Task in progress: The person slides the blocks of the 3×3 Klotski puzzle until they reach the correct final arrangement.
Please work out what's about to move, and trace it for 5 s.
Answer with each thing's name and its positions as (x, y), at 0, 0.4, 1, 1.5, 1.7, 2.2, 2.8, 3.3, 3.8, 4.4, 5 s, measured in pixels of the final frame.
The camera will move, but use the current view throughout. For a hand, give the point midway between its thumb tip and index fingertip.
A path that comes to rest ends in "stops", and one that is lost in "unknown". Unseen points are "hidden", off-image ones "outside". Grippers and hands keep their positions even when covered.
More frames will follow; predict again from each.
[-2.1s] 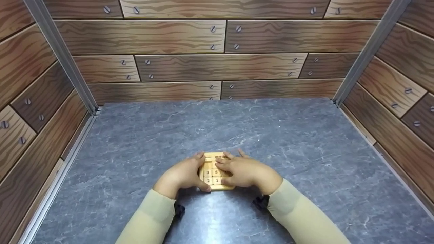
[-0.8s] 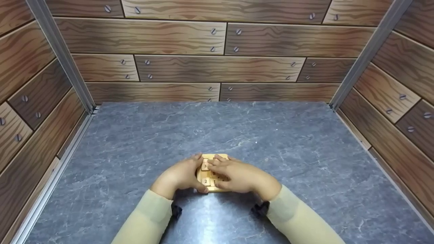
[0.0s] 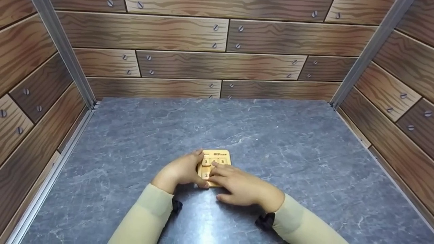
wooden number 4 tile: hidden hidden hidden hidden hidden hidden (224, 177) (216, 177) stops
right hand: (219, 189) (220, 186) (220, 183) (225, 189) (223, 190) (219, 188) (237, 188) (230, 191) (233, 182) (232, 186) (233, 187)

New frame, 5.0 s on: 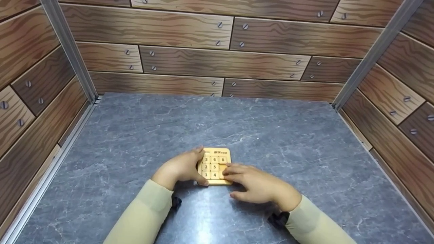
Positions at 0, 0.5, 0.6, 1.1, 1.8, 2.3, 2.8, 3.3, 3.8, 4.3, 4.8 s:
right hand: (233, 186) (232, 168) (231, 169) (232, 177) (223, 173) (230, 171) (214, 169) (222, 169) (215, 175) stops

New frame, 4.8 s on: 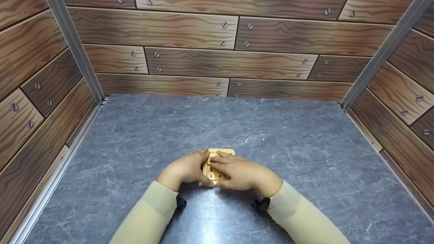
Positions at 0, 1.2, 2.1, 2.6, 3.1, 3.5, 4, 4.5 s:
wooden number 4 tile: (220, 176) hidden (214, 175) stops
right hand: (219, 174) (221, 181) (227, 190) (225, 191) (240, 190) (233, 191) (234, 183) (238, 184)

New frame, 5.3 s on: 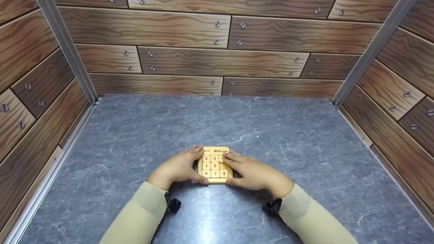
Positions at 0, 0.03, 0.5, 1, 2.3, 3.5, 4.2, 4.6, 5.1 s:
right hand: (230, 171) (230, 171) (231, 175) (227, 165) (226, 168) (223, 169) (215, 175) (215, 173) (216, 185)

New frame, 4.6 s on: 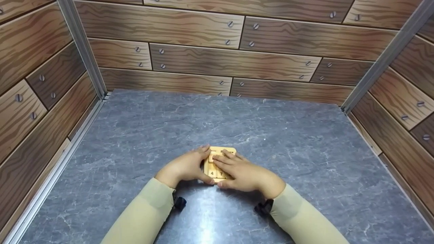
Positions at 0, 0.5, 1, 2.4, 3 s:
right hand: (221, 174) (221, 186) (221, 181) (225, 190) (239, 183)

